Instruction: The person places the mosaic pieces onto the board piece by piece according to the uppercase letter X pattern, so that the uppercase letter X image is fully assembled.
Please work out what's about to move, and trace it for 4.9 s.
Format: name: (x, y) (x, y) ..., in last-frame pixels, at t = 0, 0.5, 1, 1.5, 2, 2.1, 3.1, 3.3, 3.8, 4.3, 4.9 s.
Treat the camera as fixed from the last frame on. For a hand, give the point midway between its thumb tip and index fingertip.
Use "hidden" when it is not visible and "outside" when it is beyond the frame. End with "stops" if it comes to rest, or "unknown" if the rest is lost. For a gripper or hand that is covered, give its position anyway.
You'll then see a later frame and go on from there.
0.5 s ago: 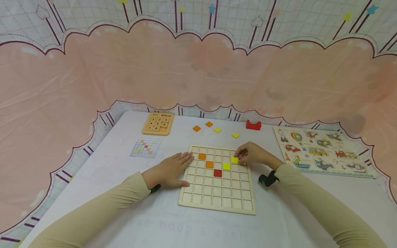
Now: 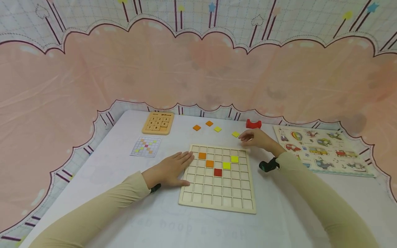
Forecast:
yellow square mosaic tile: (236, 134) (236, 134) (234, 135) (232, 136) (233, 137) (233, 137) (222, 158) (216, 165) (211, 176) (209, 179) (209, 179)
right hand: (235, 142) (233, 133) (231, 135) (229, 137) (230, 138) (230, 138) (220, 160) (215, 167) (208, 177) (206, 179) (207, 175)

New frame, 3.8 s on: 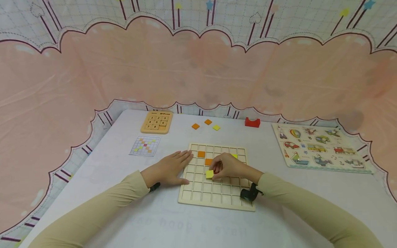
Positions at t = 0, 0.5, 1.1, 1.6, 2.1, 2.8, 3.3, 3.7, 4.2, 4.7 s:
right hand: (207, 175) (205, 178) (206, 174) (212, 148) (213, 130) (212, 129) (213, 132) stops

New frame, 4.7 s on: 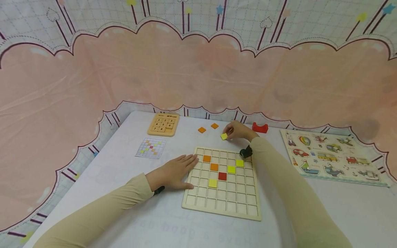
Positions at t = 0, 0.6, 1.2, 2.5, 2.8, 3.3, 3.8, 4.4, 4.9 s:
yellow square mosaic tile: (224, 136) (224, 137) (221, 154) (203, 189) (204, 189) stops
right hand: (220, 137) (220, 137) (218, 156) (200, 190) (201, 190) (200, 190) (199, 191) (199, 191) (201, 181)

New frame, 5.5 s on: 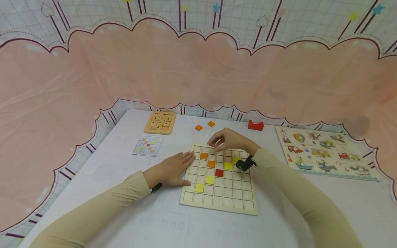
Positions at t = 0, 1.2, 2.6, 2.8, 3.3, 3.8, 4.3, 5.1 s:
orange square mosaic tile: (212, 124) (211, 124) (212, 131) (213, 131) (212, 134) (212, 133) (215, 132) (224, 153)
right hand: (206, 148) (207, 125) (209, 130) (209, 131) (209, 134) (209, 133) (211, 133) (220, 155)

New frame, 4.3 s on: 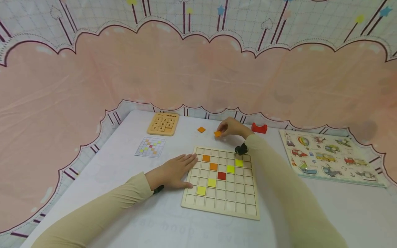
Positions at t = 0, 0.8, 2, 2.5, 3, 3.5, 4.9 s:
orange square mosaic tile: (218, 134) (227, 155) (232, 184) stops
right hand: (214, 135) (223, 157) (228, 186) (228, 186) (226, 159) (212, 137) (201, 134)

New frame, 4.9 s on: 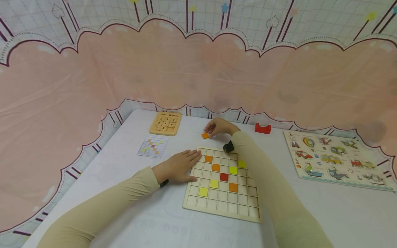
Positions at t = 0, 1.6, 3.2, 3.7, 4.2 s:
orange square mosaic tile: (205, 136) (213, 135) (244, 180) (247, 195) hidden
right hand: (203, 134) (209, 136) (239, 181) (242, 196) unknown

